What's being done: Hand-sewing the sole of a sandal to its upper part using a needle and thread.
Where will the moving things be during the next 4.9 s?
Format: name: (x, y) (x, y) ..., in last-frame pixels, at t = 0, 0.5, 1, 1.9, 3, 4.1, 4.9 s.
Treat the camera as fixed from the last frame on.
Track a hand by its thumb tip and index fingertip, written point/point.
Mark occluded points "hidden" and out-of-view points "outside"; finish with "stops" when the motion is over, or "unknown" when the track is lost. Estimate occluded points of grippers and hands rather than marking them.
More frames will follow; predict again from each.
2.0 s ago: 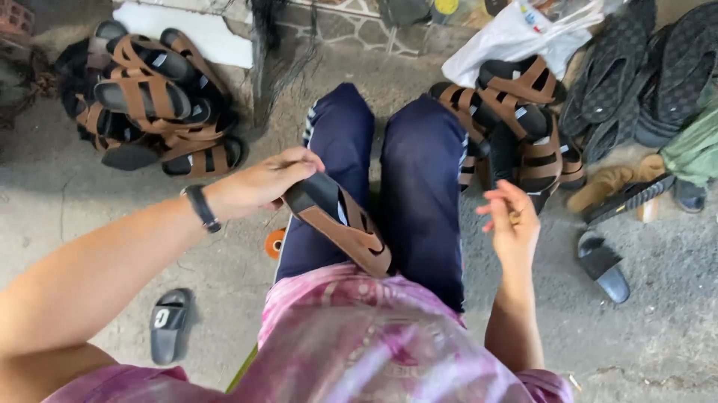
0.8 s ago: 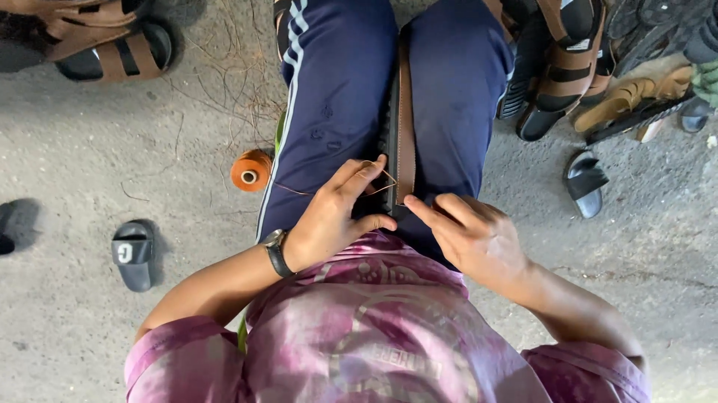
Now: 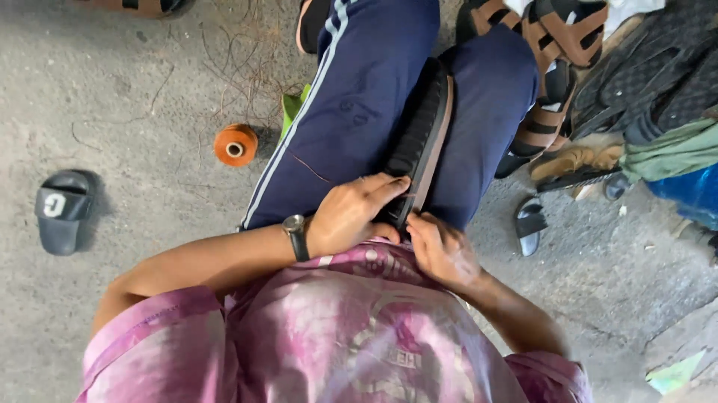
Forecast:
brown sandal with black sole: (424, 143) (420, 160) (425, 163) (433, 160) (430, 157) (429, 163) (429, 163)
sewing awl needle: (433, 222) (420, 230) (422, 235) hidden hidden hidden hidden
orange thread strand: (314, 171) (311, 189) (302, 199) (442, 233) (318, 196) (306, 201) (401, 226)
left hand: (397, 244)/(406, 186) (386, 241)/(366, 247) (389, 241)/(371, 248) (382, 240)/(401, 204) (406, 235)/(418, 188) (394, 244)/(406, 205) (390, 241)/(396, 224)
right hand: (407, 229)/(408, 214) (413, 238)/(423, 220) (414, 239)/(421, 221) (475, 260)/(476, 248) (444, 239)/(423, 216) (430, 248)/(413, 229) (421, 246)/(415, 227)

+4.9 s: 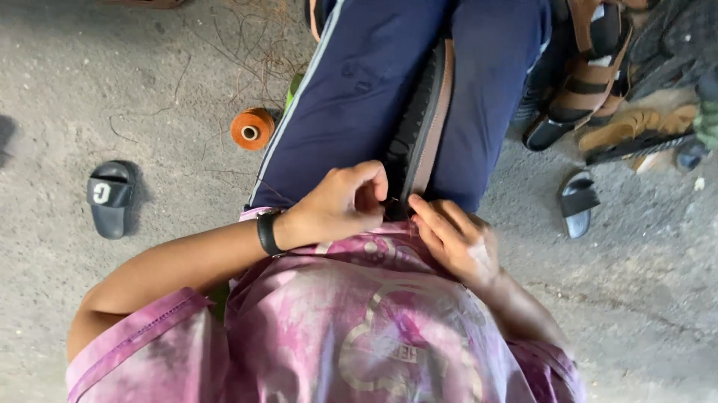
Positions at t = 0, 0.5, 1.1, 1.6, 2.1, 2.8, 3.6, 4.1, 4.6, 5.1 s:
brown sandal with black sole: (424, 129) (424, 127) (428, 128) (419, 114) (425, 119) (424, 110) (419, 128) (425, 122) (423, 119) (430, 120)
sewing awl needle: hidden (440, 219) (438, 219) (436, 218) hidden hidden hidden (440, 240) hidden hidden
orange thread strand: (395, 199) (314, 180) (303, 176) (418, 109) (326, 134) (319, 156) (312, 179) (421, 217) (389, 112) (322, 137)
left hand: (384, 216)/(388, 197) (400, 224)/(391, 227) (393, 212)/(374, 213) (432, 36)/(414, 75) (396, 210)/(405, 158) (391, 207)/(404, 209) (396, 232)/(394, 232) (417, 172)/(418, 198) (397, 54)/(379, 53) (412, 206)/(416, 158)
right hand: (419, 222)/(410, 200) (442, 229)/(437, 219) (432, 248)/(437, 210) (433, 210)/(421, 194) (447, 210)/(420, 186) (413, 218)/(418, 196) (548, 243)/(554, 242) (437, 241)/(430, 213) (447, 207)/(426, 184) (438, 204)/(421, 183)

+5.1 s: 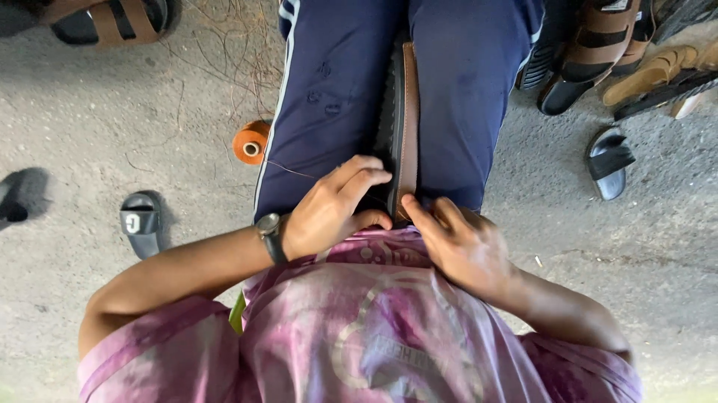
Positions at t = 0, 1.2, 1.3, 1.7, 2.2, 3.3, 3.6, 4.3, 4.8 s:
sewing awl needle: hidden hidden hidden (419, 216) hidden hidden hidden (397, 206) (424, 218)
orange thread strand: (294, 171) (435, 215) (430, 191) (307, 195) (427, 207) (326, 173) (297, 163) (374, 199) (297, 192)
left hand: (397, 223)/(392, 177) (395, 240)/(380, 245) (394, 243)/(380, 243) (402, 235)/(388, 237) (378, 217)/(347, 219) unknown
right hand: (424, 217)/(404, 199) (608, 229)/(581, 228) (690, 198)/(670, 199) (443, 225)/(424, 215) (494, 243)/(501, 200) (443, 208)/(412, 192) (438, 215)/(410, 193) (402, 218)/(402, 200) (442, 233)/(431, 217)

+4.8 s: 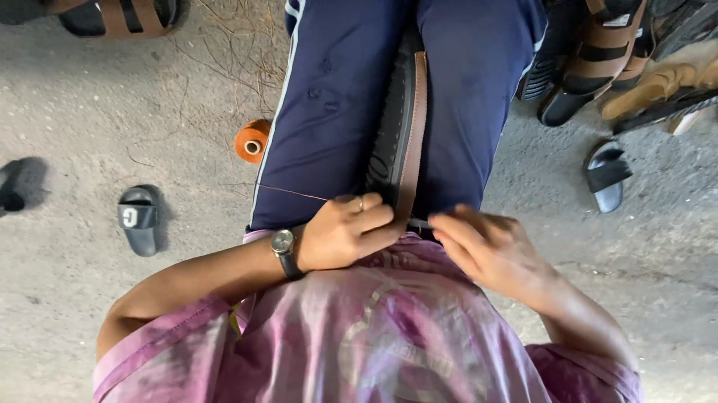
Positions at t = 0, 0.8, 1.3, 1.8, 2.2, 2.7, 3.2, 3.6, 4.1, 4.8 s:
sewing awl needle: (422, 224) (434, 243) (418, 226) (403, 210) (392, 198) (410, 204) (430, 210) (430, 208) (445, 207) hidden
orange thread strand: (297, 193) (396, 222) (348, 132) (305, 131) (299, 134) (279, 196) (308, 184) (309, 179) (324, 179) (455, 179)
left hand: (395, 226)/(397, 228) (375, 192)/(390, 214) (341, 71)/(328, 56) (383, 226)/(390, 146) (383, 223)/(374, 170) (383, 205)/(385, 192) (414, 223)/(410, 230) (405, 233)/(393, 238) (421, 229)/(410, 230) (377, 237)/(374, 223)
right hand: (439, 239)/(429, 223) (424, 241)/(411, 231) (429, 214)/(406, 190) (431, 216)/(406, 193) (403, 213)/(408, 202) (461, 215)/(430, 193) (452, 215)/(443, 212) (446, 213)/(440, 208) (455, 218)/(452, 210) unknown

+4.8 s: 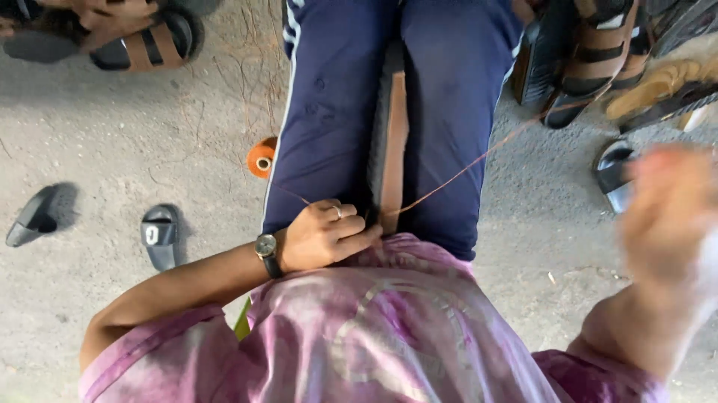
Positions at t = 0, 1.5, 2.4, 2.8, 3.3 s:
brown sandal with black sole: (389, 143) (401, 135) (402, 118) (399, 128) (400, 129)
orange thread strand: (449, 181) (304, 155) (430, 196) (441, 204) (426, 161)
left hand: (377, 239)/(375, 227) (386, 211)/(386, 161) (402, 207)/(405, 191) (396, 220)/(388, 220) (392, 153)/(411, 179)

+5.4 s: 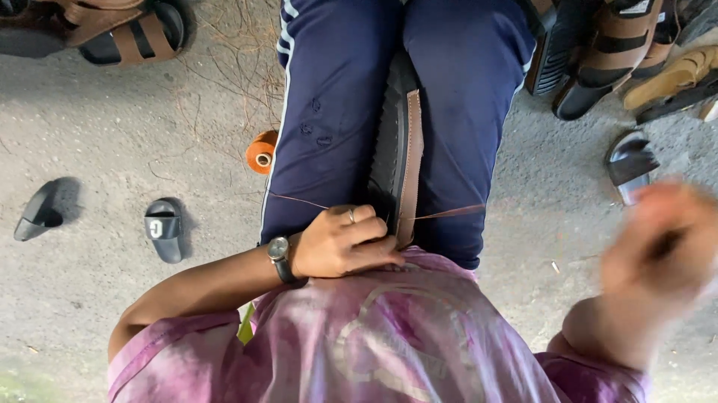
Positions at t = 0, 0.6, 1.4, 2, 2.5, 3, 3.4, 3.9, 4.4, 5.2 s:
sewing awl needle: hidden (449, 242) (422, 222) (400, 206) (423, 217) (436, 236) (448, 252) (442, 227) (437, 201) (415, 199)
orange thread strand: (449, 213) (409, 212) (307, 153) (389, 208) (312, 194) (446, 200) (402, 221) (374, 140) (312, 135) (290, 177)
left hand: (402, 256)/(395, 236) (397, 141)/(405, 176) (397, 220)/(394, 169) (384, 224)/(377, 199) (408, 234)/(399, 234) (392, 243)/(383, 236) (383, 228)/(360, 224) (358, 34)/(345, 83) (401, 224)/(392, 148) (379, 222)/(360, 223)
right hand: (626, 210)/(653, 208) (434, 233)/(421, 227) (438, 219)/(414, 199) (419, 221)/(407, 200) (447, 223)/(432, 215) unknown

